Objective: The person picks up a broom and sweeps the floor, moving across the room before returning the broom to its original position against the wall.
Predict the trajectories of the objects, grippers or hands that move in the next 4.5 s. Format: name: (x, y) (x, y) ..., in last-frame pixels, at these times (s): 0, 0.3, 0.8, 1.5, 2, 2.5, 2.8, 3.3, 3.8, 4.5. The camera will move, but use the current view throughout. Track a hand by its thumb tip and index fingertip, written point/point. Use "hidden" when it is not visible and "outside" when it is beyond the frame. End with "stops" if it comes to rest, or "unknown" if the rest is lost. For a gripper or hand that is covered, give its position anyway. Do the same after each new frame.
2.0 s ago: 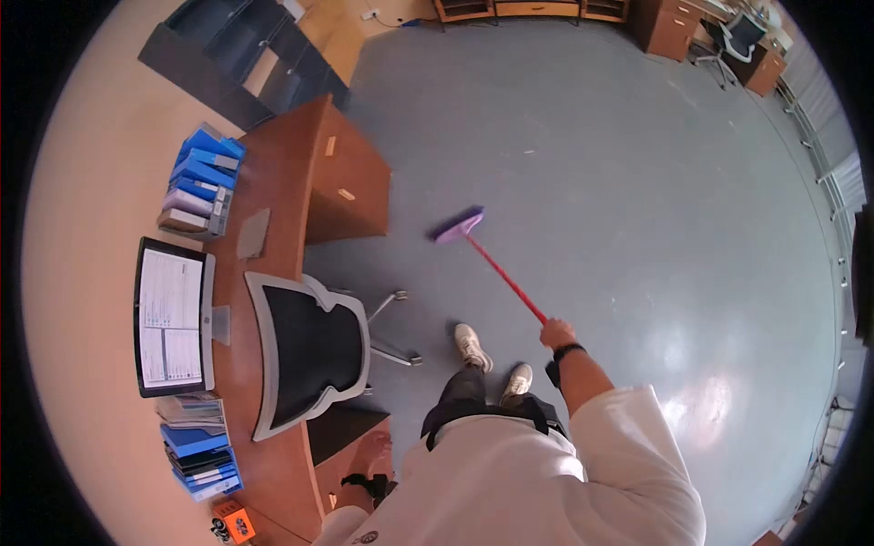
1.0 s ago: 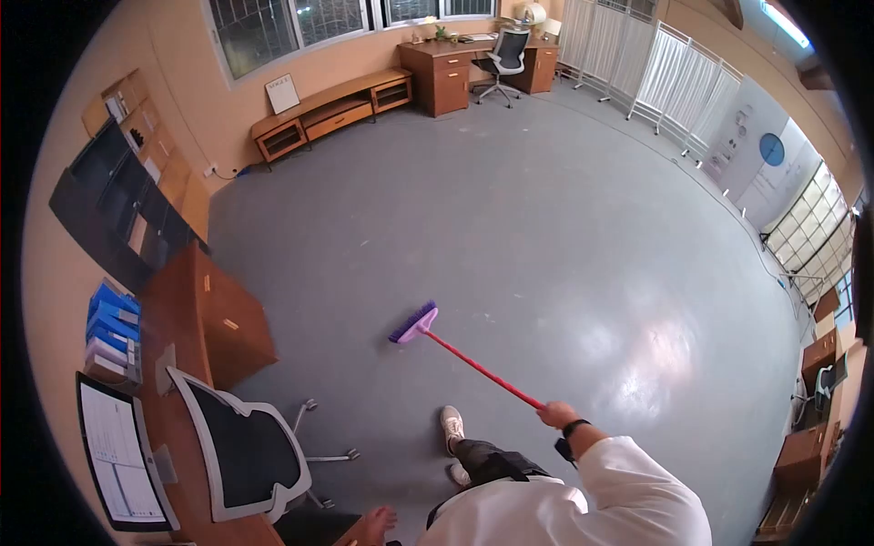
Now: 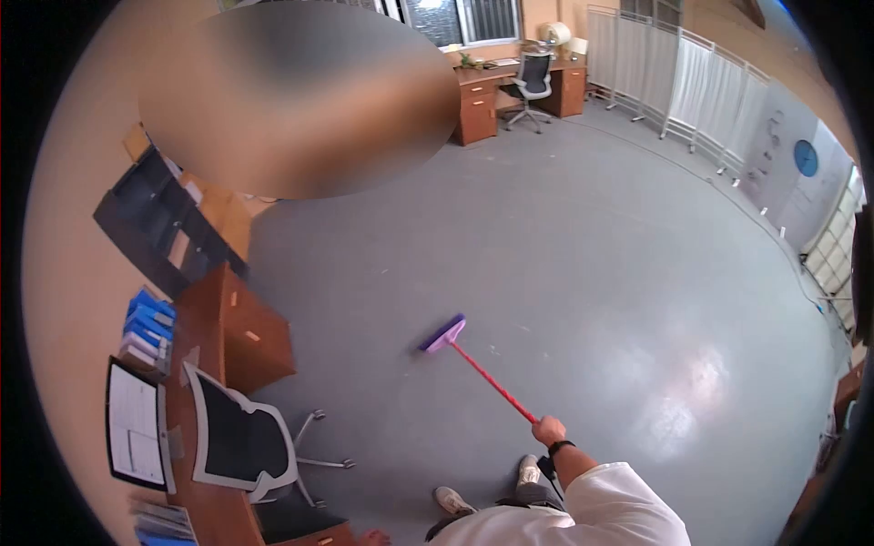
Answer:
purple broom with red handle: (489, 378) (521, 346) (609, 471) (586, 452) (567, 470) (622, 538) (578, 487) (518, 526) outside outside
left hand: (376, 532)/(383, 532) (394, 544)/(397, 544) (425, 512)/(425, 512) outside outside outside outside outside outside outside
right hand: (537, 425)/(543, 427) (549, 392)/(551, 393) (637, 537)/(640, 541) (614, 499)/(619, 507) (605, 516)/(607, 512) outside (621, 528)/(632, 528) outside unknown

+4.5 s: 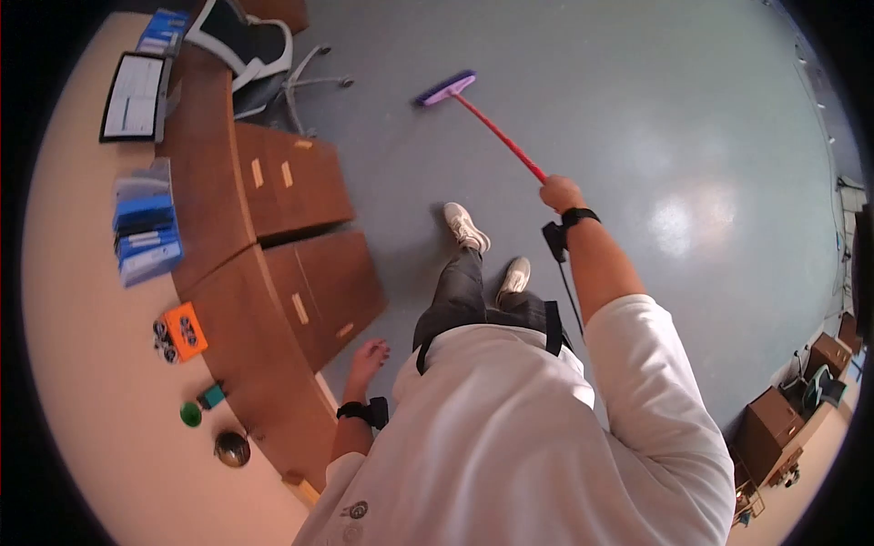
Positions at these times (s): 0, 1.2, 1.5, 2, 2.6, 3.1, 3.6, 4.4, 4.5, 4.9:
purple broom with red handle: (496, 131) (456, 275) (422, 299) (549, 375) (573, 339) (571, 345) (602, 419) (655, 237) (639, 279) (589, 412)
left hand: (379, 347)/(382, 344) (357, 385)/(361, 381) (369, 410)/(373, 406) (412, 422)/(414, 419) (413, 450)/(412, 446) (428, 437)/(427, 432) (466, 386)/(465, 380) (384, 266)/(384, 267) (443, 239)/(439, 240) (589, 216)/(585, 215)
right hand: (546, 191)/(548, 194) (493, 335)/(504, 343) (474, 348)/(485, 342) (602, 434)/(611, 432) (614, 400)/(619, 400) (598, 397)/(599, 396) (591, 493)/(592, 498) (649, 298)/(645, 299) (622, 345)/(618, 350) (539, 475)/(535, 478)

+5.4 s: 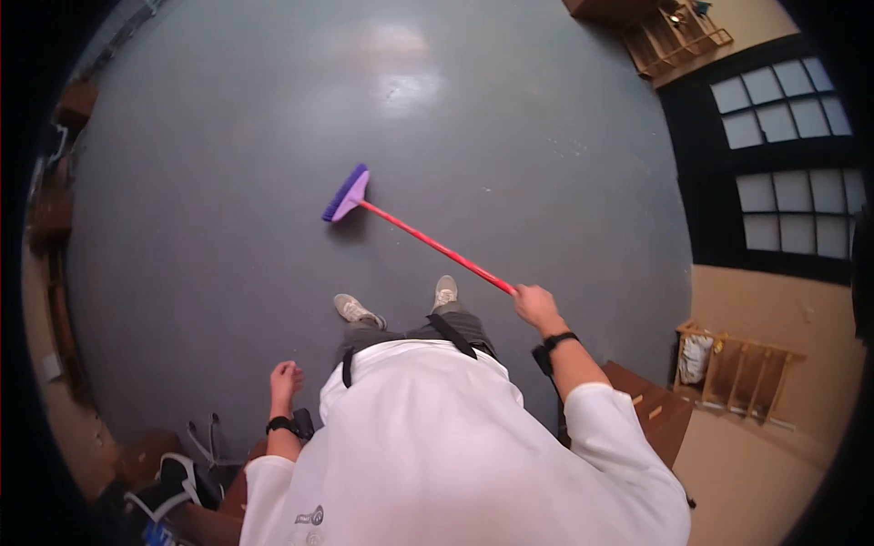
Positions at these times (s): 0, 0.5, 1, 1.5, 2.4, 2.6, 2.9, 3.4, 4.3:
purple broom with red handle: (430, 242) (412, 272) (592, 273) (565, 251) (666, 299) (677, 304) (639, 287) (590, 294) (702, 332)
left hand: (295, 364)/(298, 364) (363, 437)/(364, 435) (403, 425)/(403, 422) (457, 444)/(455, 441) (524, 341)/(516, 340) (537, 316)/(528, 312) (501, 338)/(492, 336) (490, 382)/(478, 380) (612, 332)/(602, 330)
right hand: (514, 292)/(521, 297) (487, 260)/(487, 258) (656, 306)/(659, 305) (627, 285)/(630, 286) (694, 346)/(700, 347) (707, 352)/(711, 352) (668, 333)/(671, 335) (615, 308)/(612, 306) (717, 378)/(717, 384)

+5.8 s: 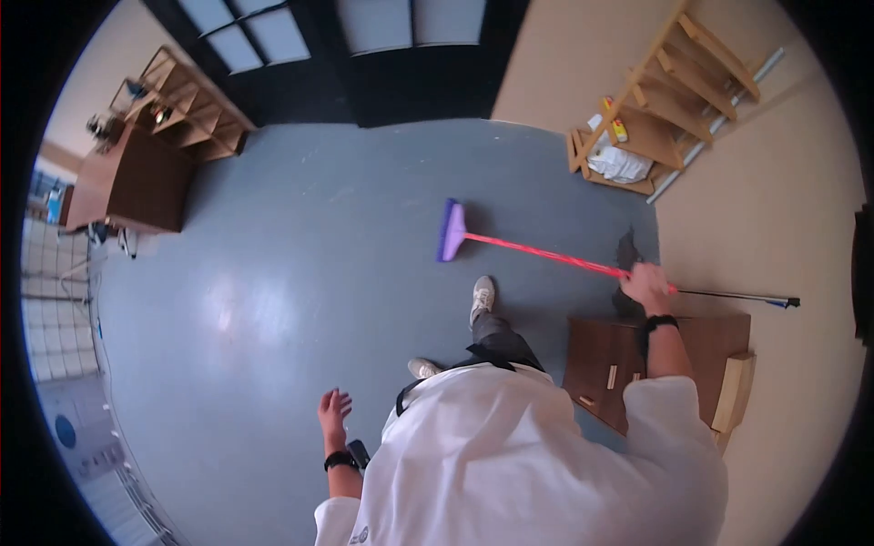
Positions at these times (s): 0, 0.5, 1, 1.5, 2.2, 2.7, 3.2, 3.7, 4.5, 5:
purple broom with red handle: (542, 254) (417, 209) (555, 238) (580, 274) (561, 263) (692, 207) (714, 196) (693, 154) (721, 229) (702, 257)
left hand: (338, 394)/(341, 393) (356, 368)/(356, 368) (378, 380)/(378, 381) (363, 340)/(364, 339) (409, 393)/(407, 393) (499, 286)/(492, 287) (513, 233)/(506, 235) (523, 139)/(518, 145) (571, 164)/(562, 169) (575, 220)/(566, 226)
right hand: (623, 276)/(635, 278) (462, 229)/(461, 232) (626, 275)/(631, 278) (655, 314)/(663, 320) (615, 256)/(616, 253) (728, 214)/(729, 212) (745, 207)/(746, 207) (718, 164)/(719, 166) (756, 239)/(757, 238) (751, 256)/(754, 253)

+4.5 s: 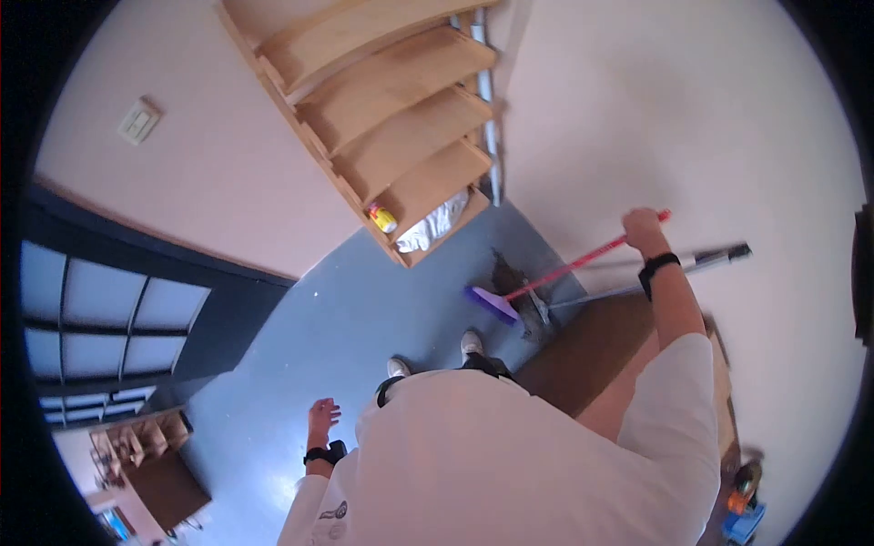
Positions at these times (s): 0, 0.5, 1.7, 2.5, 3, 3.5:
purple broom with red handle: (565, 269) (582, 261) hidden hidden hidden hidden
left hand: (331, 402)/(332, 402) (364, 465)/(365, 466) (484, 545)/(487, 539) (478, 534)/(483, 529) unknown
right hand: (632, 233)/(633, 229) (647, 205)/(649, 194) (350, 458)/(343, 454) outside unknown

